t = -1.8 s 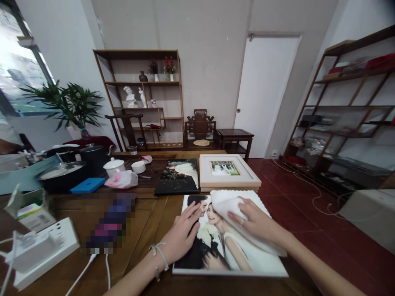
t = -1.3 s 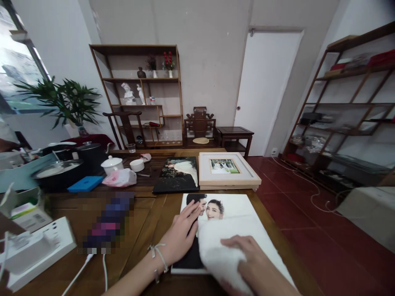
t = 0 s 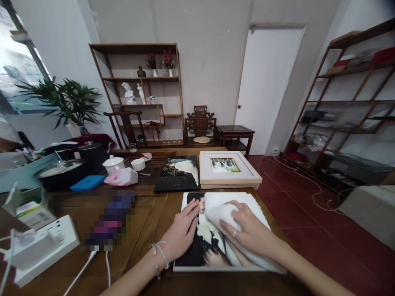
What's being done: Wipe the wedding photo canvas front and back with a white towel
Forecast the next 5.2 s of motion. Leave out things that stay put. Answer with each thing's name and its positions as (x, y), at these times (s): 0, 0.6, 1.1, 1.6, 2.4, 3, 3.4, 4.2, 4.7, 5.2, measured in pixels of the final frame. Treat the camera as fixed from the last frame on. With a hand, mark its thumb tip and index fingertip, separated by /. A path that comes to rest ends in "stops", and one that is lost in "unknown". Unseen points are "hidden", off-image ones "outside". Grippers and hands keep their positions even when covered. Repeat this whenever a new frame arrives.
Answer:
white towel: (237, 222) (236, 249) (242, 218) (228, 262) (230, 210) (246, 215) (242, 216) (237, 207) (242, 237) (235, 209)
right hand: (223, 222)/(228, 228) (226, 268)/(223, 273) (227, 217)/(231, 224) outside/(204, 283) (217, 200)/(225, 212) (258, 237)/(249, 235) (240, 234)/(240, 237) (229, 208)/(233, 216) (239, 255)/(239, 256) (222, 208)/(229, 218)

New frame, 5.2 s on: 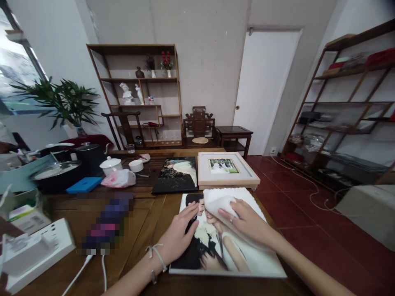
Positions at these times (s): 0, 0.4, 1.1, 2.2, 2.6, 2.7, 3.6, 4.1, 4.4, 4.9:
white towel: (233, 210) (242, 260) (234, 239) (234, 247) (228, 211) (227, 223) (212, 203) (237, 209) (244, 225) (242, 223)
left hand: (198, 222)/(204, 208) (197, 220)/(204, 207) (197, 219)/(204, 208) (197, 220)/(205, 208) (196, 216)/(200, 200) (195, 213)/(198, 199) (201, 222)/(209, 212) stops
right hand: (220, 210)/(227, 220) (235, 279)/(235, 286) (218, 266)/(221, 267) (223, 284)/(216, 278) (219, 227)/(213, 230) (218, 250)/(210, 249) (203, 198)/(199, 204) (231, 205)/(230, 212) (241, 254)/(238, 257) (239, 240)/(235, 239)

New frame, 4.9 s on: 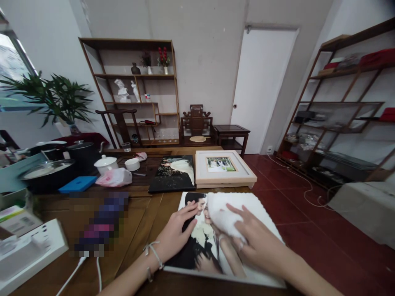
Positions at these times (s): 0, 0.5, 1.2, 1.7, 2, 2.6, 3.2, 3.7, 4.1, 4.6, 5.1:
white towel: (239, 220) (244, 254) (234, 208) (236, 249) (229, 208) (232, 236) (221, 239) (240, 222) (210, 201) (237, 203) (235, 252)
left hand: (196, 221)/(204, 210) (196, 219)/(202, 207) (197, 220)/(204, 210) (196, 219)/(204, 209) (196, 219)/(203, 208) (194, 218)/(202, 207) (189, 209)/(193, 197) (201, 223)/(204, 210) (201, 224)/(204, 213) (199, 219)/(204, 207) (195, 218)/(202, 204)
right hand: (236, 238)/(232, 237) (240, 285)/(221, 269) (226, 221)/(220, 221) (226, 281)/(215, 273) (220, 219)/(213, 217) (227, 267)/(221, 264) (217, 276)/(208, 274) (246, 237)/(244, 240) (197, 195)/(197, 200) (229, 200)/(230, 207) (234, 288)/outside

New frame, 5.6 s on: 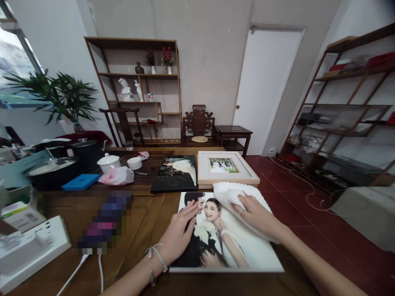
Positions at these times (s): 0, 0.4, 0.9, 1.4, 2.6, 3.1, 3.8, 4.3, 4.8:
white towel: (243, 206) (234, 255) (243, 212) (233, 255) (232, 209) (237, 260) (234, 228) (241, 218) (215, 227)
left hand: (197, 219)/(205, 208) (195, 219)/(204, 206) (197, 218)/(205, 208) (196, 218)/(204, 206) (196, 219)/(204, 208) (197, 218)/(203, 207) (196, 219)/(204, 208) (197, 220)/(206, 209) (185, 204)/(192, 193)
right hand: (235, 206)/(233, 210) (232, 289)/(217, 288) (236, 217)/(233, 220) (236, 290)/(223, 286) (227, 213)/(226, 217) (233, 294)/outside (225, 262)/(222, 265) (229, 219)/(233, 228) (208, 267)/(203, 264)

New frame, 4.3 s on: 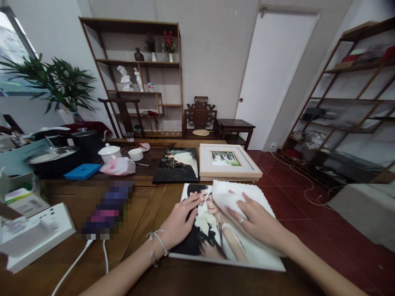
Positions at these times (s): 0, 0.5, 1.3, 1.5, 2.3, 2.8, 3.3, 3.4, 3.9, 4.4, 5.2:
white towel: (243, 210) (217, 218) (245, 211) (238, 248) (239, 252) (242, 195) (250, 252) (245, 232) (240, 223) (237, 200) (233, 204)
left hand: (199, 210)/(207, 200) (187, 195)/(194, 184) (202, 211)/(208, 200) (200, 211)/(207, 199) (202, 211)/(207, 199) (202, 211)/(207, 200) (202, 211)/(207, 200) (202, 211)/(208, 200) (201, 211)/(207, 200) (202, 212)/(208, 200) (199, 209)/(208, 200)
right hand: (231, 210)/(235, 219) (210, 254)/(205, 252) (235, 222)/(237, 229) (232, 283)/outside (238, 286)/(217, 270) (237, 202)/(237, 202) (256, 281)/(236, 269) (251, 263)/(235, 248) (231, 258)/(229, 256) (225, 209)/(220, 207) (218, 210)/(217, 213)

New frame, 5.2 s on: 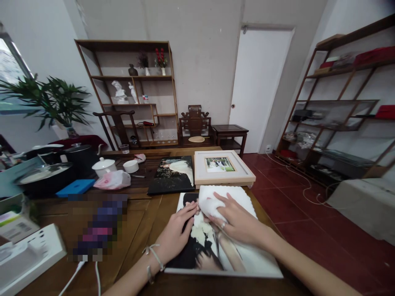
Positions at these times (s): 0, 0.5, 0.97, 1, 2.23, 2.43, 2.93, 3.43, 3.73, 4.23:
white towel: (227, 210) (235, 254) (234, 207) (231, 207) (210, 201) (207, 203) (245, 211) (237, 252) (243, 212) (238, 257)
left hand: (195, 219)/(203, 208) (194, 218)/(202, 208) (194, 218)/(202, 209) (194, 217)/(201, 207) (194, 218)/(204, 215) stops
right hand: (212, 219)/(212, 222) (220, 293)/(222, 294) (218, 206)/(215, 209) (216, 206)/(213, 210) (195, 184)/(199, 198) (191, 187)/(194, 200) (231, 208)/(229, 215) (234, 293)/(231, 290) (230, 211)/(228, 212) outside

